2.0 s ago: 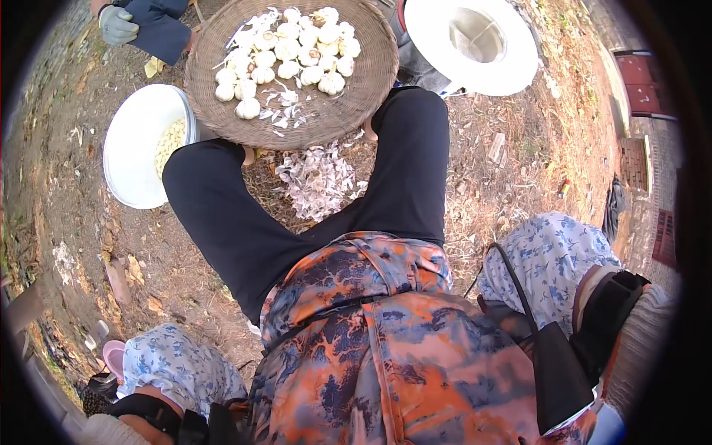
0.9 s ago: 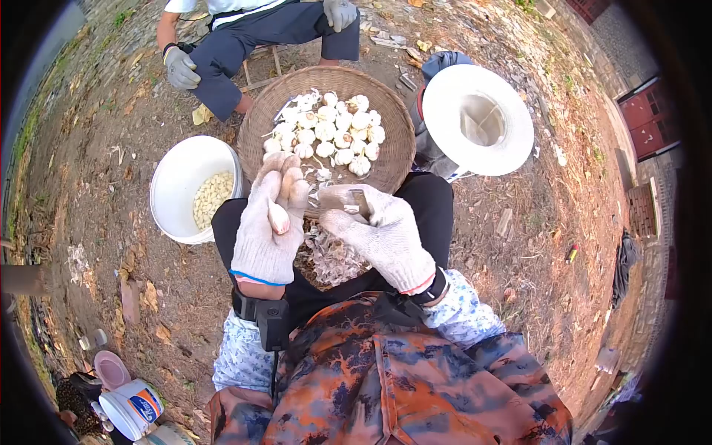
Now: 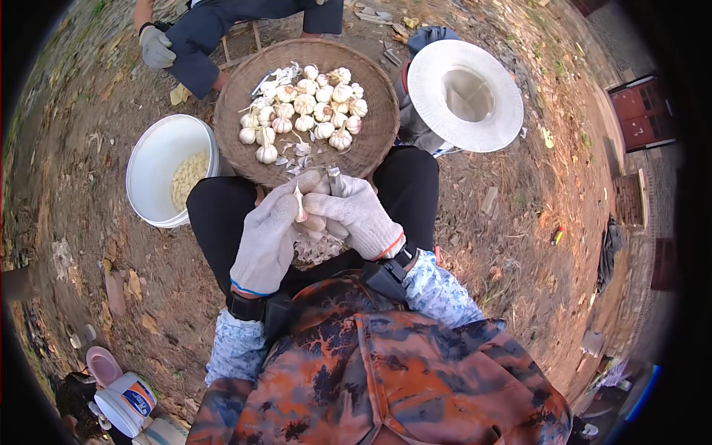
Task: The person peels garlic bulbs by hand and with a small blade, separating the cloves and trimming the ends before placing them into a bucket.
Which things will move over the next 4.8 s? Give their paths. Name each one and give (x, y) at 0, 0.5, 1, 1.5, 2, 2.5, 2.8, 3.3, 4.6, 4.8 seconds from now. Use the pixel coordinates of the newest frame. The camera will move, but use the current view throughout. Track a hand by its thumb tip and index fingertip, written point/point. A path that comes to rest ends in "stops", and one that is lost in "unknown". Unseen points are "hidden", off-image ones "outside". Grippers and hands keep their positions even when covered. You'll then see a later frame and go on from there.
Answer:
small metal blade: (335, 179) (293, 208) (295, 215) (305, 202) (321, 183) (334, 186) (348, 143) (324, 134) (321, 188) (324, 189)
garlic bulb with stem: (340, 139) (340, 139) (340, 139) (340, 139) (340, 139) (340, 139) (342, 135) (294, 161) (312, 222) (310, 224)
garlic clove: (299, 207) (275, 207) (282, 221) (281, 208) (293, 205) (260, 192) hidden hidden hidden hidden
left hand: (291, 194)/(305, 176) (262, 189)/(276, 184) (275, 201)/(289, 201) (274, 214)/(274, 193) (283, 204)/(293, 188) (245, 183)/(267, 176) (175, 169)/(160, 161) (278, 166)/(283, 158) (298, 216)/(306, 204) (295, 215)/(307, 205)
right hand: (310, 198)/(305, 199) (291, 228)/(296, 218) (299, 229)/(297, 227) (311, 212)/(307, 224) (305, 204)/(306, 211) (318, 208)/(317, 212) (339, 156)/(344, 148) (308, 148)/(303, 145) (304, 202)/(305, 200) (306, 203)/(303, 202)

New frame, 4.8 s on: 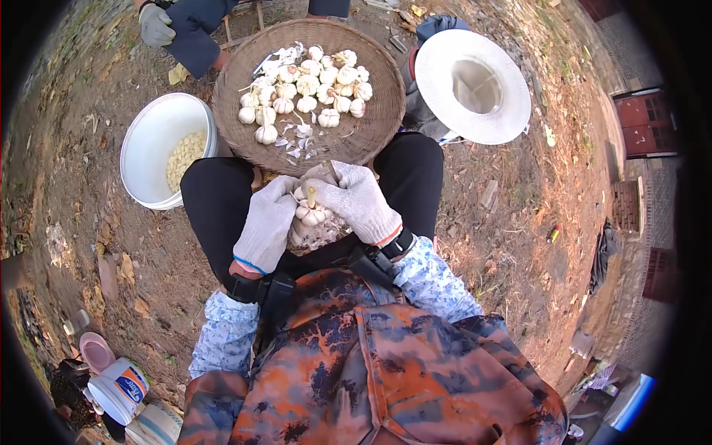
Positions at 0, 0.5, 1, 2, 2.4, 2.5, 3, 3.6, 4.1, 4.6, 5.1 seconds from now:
small metal blade: (328, 172) (333, 175) (317, 164) (304, 181) (298, 188) (297, 191) (298, 188) (304, 170) (317, 169) (322, 164) (299, 172)
garlic bulb with stem: (311, 209) (306, 187) (297, 224) (280, 230) (273, 232) (273, 234) (266, 235) (278, 231) (285, 228) (266, 223) (232, 221)
garlic clove: hidden hidden hidden (285, 179) (284, 187) (286, 192) (286, 193) (290, 188) (290, 182) (277, 184) (244, 179)
left hand: (296, 199)/(309, 189) (293, 185)/(304, 171) (287, 181)/(289, 160) (283, 189)/(281, 164) (280, 185)/(290, 180) (280, 186)/(293, 183) (279, 189)/(292, 182) (283, 193)/(288, 180) (280, 180)/(290, 168) (254, 171)/(278, 171) (230, 169)/(250, 168)
right hand: (308, 186)/(305, 185) (306, 185)/(309, 167) (298, 176)/(298, 176) (298, 193)/(302, 186) (301, 201)/(301, 204) (301, 203)/(302, 204) (300, 196)/(298, 207) (304, 177)/(302, 192) (300, 179)/(301, 189) (308, 181)/(306, 190) (279, 196)/(282, 175)

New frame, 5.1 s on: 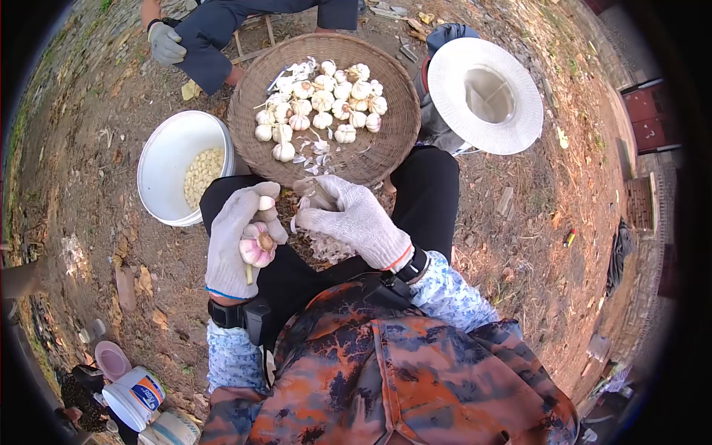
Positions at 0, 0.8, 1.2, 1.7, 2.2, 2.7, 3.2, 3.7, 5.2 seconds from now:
small metal blade: (320, 195) (335, 198) (304, 215) (310, 214) (313, 213) (306, 226) (304, 222) (312, 236) (314, 214)
garlic bulb with stem: (257, 247) (278, 254) (281, 258) (274, 266) (225, 234) (280, 231) (282, 240) (294, 245) (301, 254)
garlic clove: (266, 202) (283, 201) (284, 213) (284, 228) hidden hidden hidden hidden hidden
left hand: (252, 193)/(271, 192) (281, 207)/(291, 201) (283, 211)/(293, 208) (274, 217)/(299, 213) (200, 199)/(216, 191) (249, 198)/(273, 185) (236, 196)/(280, 195) (278, 208)/(289, 209) (288, 206)/(305, 201)
right hand: (301, 219)/(303, 198) (325, 197)/(339, 185) (306, 233)/(304, 221) (314, 223)/(314, 229) (304, 236)/(305, 216) (288, 248)/(284, 214) (289, 253)/(296, 236) (300, 248)/(296, 230) (316, 231)/(316, 225)

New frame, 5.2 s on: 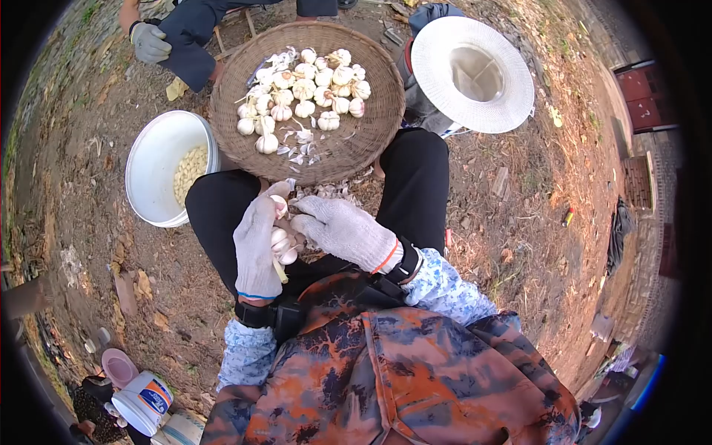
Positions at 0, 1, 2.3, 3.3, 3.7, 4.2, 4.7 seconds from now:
small metal blade: (295, 205) (316, 191) (319, 187) (289, 203) (292, 213) (317, 194) hidden
garlic bulb with stem: (284, 247) (287, 251) (291, 254) (261, 259) (267, 262) (189, 245) (263, 226)
garlic clove: (278, 206) (292, 215) (294, 207) (265, 218) (272, 222) (181, 199) hidden
left hand: (266, 199)/(284, 193) (284, 206)/(297, 215) (287, 207)/(289, 193) (250, 202)/(282, 189) (254, 204)/(285, 197) (158, 209)/(187, 183) (236, 194)/(260, 184)
right hand: (297, 222)/(298, 216) (305, 211)/(310, 215) (303, 208)/(304, 213) (293, 224)/(290, 206) (296, 232)/(296, 223) (319, 205)/(320, 201) (267, 241)/(262, 206)

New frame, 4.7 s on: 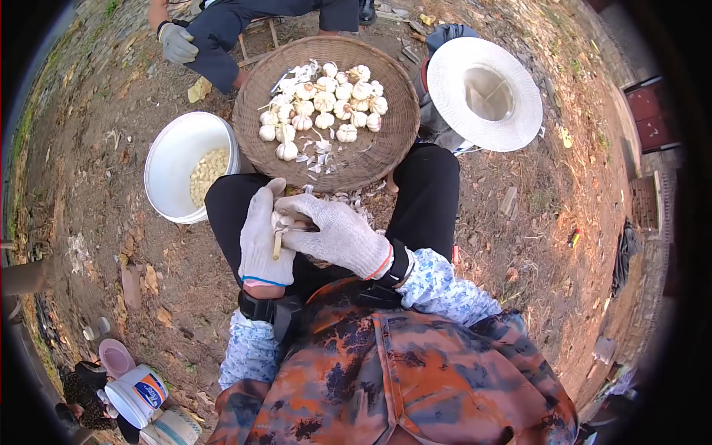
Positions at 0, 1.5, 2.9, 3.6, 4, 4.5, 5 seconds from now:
small metal blade: hidden (316, 211) (463, 141) (379, 243) (458, 278) (394, 185) (335, 164)
garlic bulb with stem: (284, 224) (295, 250) (279, 242) (244, 232) (159, 236) (203, 172) (289, 220)
garlic clove: hidden (303, 207) (285, 202) (255, 189) (168, 201) (223, 135) (318, 172)
left hand: (259, 192)/(282, 186) (297, 199)/(309, 205) (282, 194)/(296, 190) (257, 198)/(262, 181) (170, 205)/(176, 196) (221, 140)/(232, 130) (317, 182)/(326, 156)
right hand: (287, 237)/(284, 205) (322, 224)/(323, 215) (470, 150)/(464, 154) (385, 261)/(379, 238) (457, 287)/(455, 283) (392, 209)/(389, 195) (328, 192)/(336, 170)

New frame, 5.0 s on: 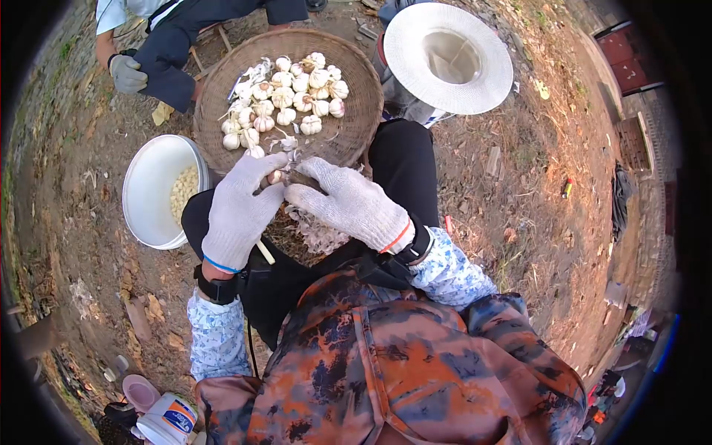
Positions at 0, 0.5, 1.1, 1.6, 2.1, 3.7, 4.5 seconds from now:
small metal blade: (293, 165) (304, 188) (280, 203) (279, 185) (266, 170) hidden hidden
garlic bulb with stem: (258, 231) (240, 263) (260, 266) (250, 258) (244, 236) (265, 211) (287, 214)
garlic clove: (277, 177) (276, 211) (266, 210) (260, 209) (245, 192) hidden hidden
left hand: (279, 186)/(283, 157) (273, 219)/(286, 189) (259, 215)/(268, 184) (268, 220)/(268, 193) (230, 188)/(250, 177) (256, 185)/(262, 176) (265, 181)/(288, 195)
right hand: (290, 196)/(296, 170) (308, 193)/(310, 190) (284, 216)/(291, 210) (275, 197)/(274, 206) (256, 185)/(263, 187) (268, 233)/(262, 200) (286, 228)/(286, 203)

